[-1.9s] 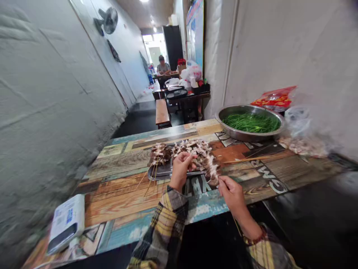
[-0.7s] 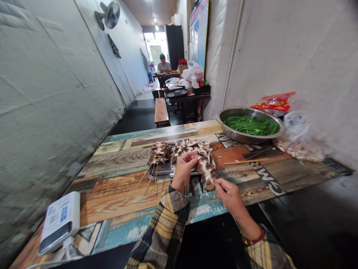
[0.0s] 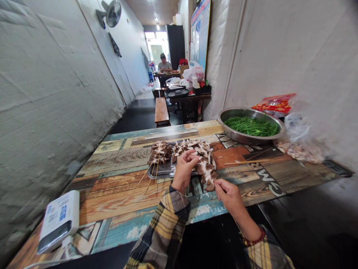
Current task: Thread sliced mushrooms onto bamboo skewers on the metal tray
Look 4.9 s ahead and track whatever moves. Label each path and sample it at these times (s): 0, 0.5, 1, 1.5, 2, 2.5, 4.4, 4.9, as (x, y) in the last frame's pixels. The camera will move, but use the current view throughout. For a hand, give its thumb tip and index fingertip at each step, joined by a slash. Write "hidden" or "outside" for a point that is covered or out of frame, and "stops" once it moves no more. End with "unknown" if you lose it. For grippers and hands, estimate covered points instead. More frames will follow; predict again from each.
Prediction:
mushroom-filled bamboo skewer: (207, 173) (207, 174) (206, 174) (206, 175) (207, 173) (207, 174) (155, 145) (153, 152)
left hand: (200, 158)/(196, 152) (201, 160)/(195, 150) (200, 158)/(195, 150) (202, 161)/(198, 151) (197, 155)/(198, 153) (203, 160)/(201, 164) (185, 152)/(187, 151) unknown
right hand: (214, 184)/(211, 189) (214, 184)/(212, 190) (215, 184)/(212, 189) (215, 185)/(212, 191) (216, 183)/(213, 188) (214, 182)/(213, 189) (160, 156)/(166, 160) (154, 166)/(157, 169)

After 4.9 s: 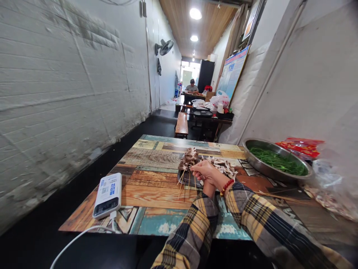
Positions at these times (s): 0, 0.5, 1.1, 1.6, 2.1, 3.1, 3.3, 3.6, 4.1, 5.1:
mushroom-filled bamboo skewer: (191, 157) (206, 146) (206, 153) (203, 158) (209, 157) (196, 132) (195, 134) (194, 134) (202, 134) (208, 155)
right hand: (189, 169)/(193, 172) (206, 163)/(210, 168) (202, 169)/(204, 174) (195, 175)/(196, 179) (199, 173)/(201, 178) (209, 155)/(206, 156) (203, 163)/(202, 157) (197, 172)/(199, 159) (207, 170)/(204, 166) (210, 173)/(208, 169)

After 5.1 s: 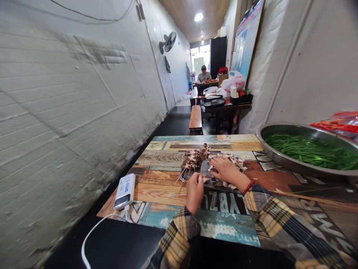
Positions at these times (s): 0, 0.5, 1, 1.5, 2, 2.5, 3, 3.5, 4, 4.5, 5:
mushroom-filled bamboo skewer: (204, 153) (205, 158) (205, 157) (201, 158) (200, 158) (189, 156) (194, 153) (195, 152) (192, 153) (192, 159) (190, 158)
mushroom-filled bamboo skewer: hidden hidden hidden hidden (186, 164) (187, 164) (187, 164) (186, 164) (172, 158) (175, 157) (178, 155)
left hand: (202, 176)/(204, 181) (202, 176)/(203, 181) (197, 175)/(200, 179) (196, 178)/(200, 181) (181, 185)/(183, 180) (186, 174)/(188, 173) (184, 179)/(183, 183) (180, 179)/(181, 183) (170, 176)/(169, 182) (172, 177)/(172, 183) (175, 176)/(175, 181)
right hand: (212, 171)/(210, 166) (211, 171)/(210, 167) (211, 171)/(210, 167) (210, 174)/(208, 167) (208, 166)/(204, 166) (185, 159)/(187, 168) (192, 167)/(194, 170) (193, 165)/(195, 170) (193, 167)/(192, 171) (191, 172)/(190, 176) (193, 174)/(192, 176)

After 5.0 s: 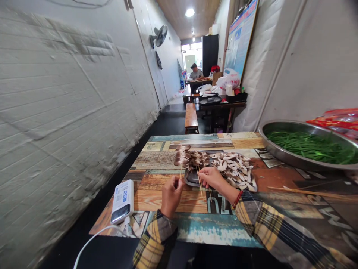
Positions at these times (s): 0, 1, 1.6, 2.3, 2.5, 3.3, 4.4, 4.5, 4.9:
mushroom-filled bamboo skewer: (195, 159) (197, 158) (197, 159) (204, 158) (204, 158) hidden hidden hidden hidden
mushroom-filled bamboo skewer: (182, 157) (192, 159) stops
left hand: (181, 180)/(181, 186) (191, 178)/(190, 183) (191, 179)/(191, 183) (192, 178)/(191, 178) (196, 180)/(195, 176) (212, 182)/(213, 181) (208, 176)/(210, 176) (209, 178)/(212, 176) (216, 192)/(220, 184)
right hand: (199, 176)/(198, 178) (202, 169)/(204, 174) (200, 175)/(198, 176) (216, 176)/(210, 178) (212, 182)/(206, 183) (213, 177)/(215, 175) (217, 162)/(215, 162) (220, 159)/(216, 158) (280, 186)/(270, 176)

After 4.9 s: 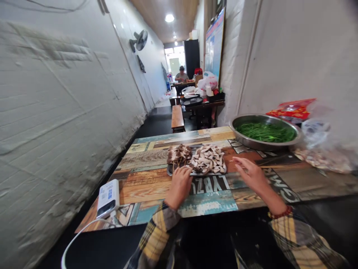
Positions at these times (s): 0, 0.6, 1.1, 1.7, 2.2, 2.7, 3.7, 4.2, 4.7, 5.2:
thin bamboo skewer: hidden hidden (257, 169) (251, 173) (207, 173) (233, 186) (229, 186) (228, 187) (230, 188) (225, 187)
thin bamboo skewer: hidden hidden (270, 164) (263, 166) (268, 163) (261, 165) stops
left hand: (191, 178)/(194, 171) (229, 193)/(229, 192) (231, 183)/(233, 183) (222, 184)/(223, 188) (190, 190)/(189, 195) (220, 214)/(219, 220) (200, 161)/(202, 160) (200, 156)/(200, 157) (206, 157)/(205, 156) (204, 155)/(205, 160)
right hand: (236, 165)/(231, 159) (267, 173)/(260, 170) (241, 170)/(239, 172) (232, 180)/(231, 182) (250, 170)/(246, 168) (240, 171)/(235, 167) (215, 161)/(211, 165) (214, 163)/(209, 165) (212, 164)/(207, 164) (209, 168)/(203, 162)

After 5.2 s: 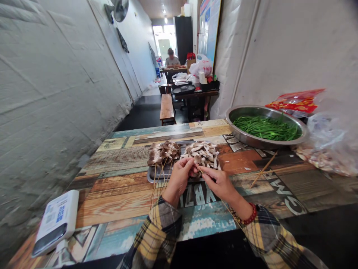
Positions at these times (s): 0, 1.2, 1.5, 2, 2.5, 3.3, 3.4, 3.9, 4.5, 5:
thin bamboo skewer: (224, 203) (226, 203) (225, 202) (227, 200) (226, 202) (236, 197) (236, 198) (232, 198) (230, 197) (227, 200)
gray-brown mushroom slice: (196, 162) (199, 163) (200, 163) (205, 163) (203, 164) (225, 156) (222, 157) (215, 160) (213, 162) (205, 167)
gray-brown mushroom slice: hidden hidden hidden hidden hidden hidden hidden (199, 157) (189, 154) (192, 160)
left hand: (196, 159)/(198, 164) (198, 164)/(194, 167) (200, 165)/(196, 168) (199, 162)/(200, 167) (200, 163)/(198, 171) (194, 162)/(195, 164) (197, 164)/(200, 163) (202, 167)/(205, 167) (194, 158)/(190, 149) (197, 160)/(192, 158)
right hand: (203, 176)/(195, 167) (204, 174)/(198, 174) (204, 174)/(199, 174) (205, 170)/(203, 176) (204, 172)/(201, 176) (222, 161)/(218, 162) (220, 161)/(216, 164) (213, 165)/(212, 169) (211, 167)/(209, 171) (204, 172)/(207, 180)

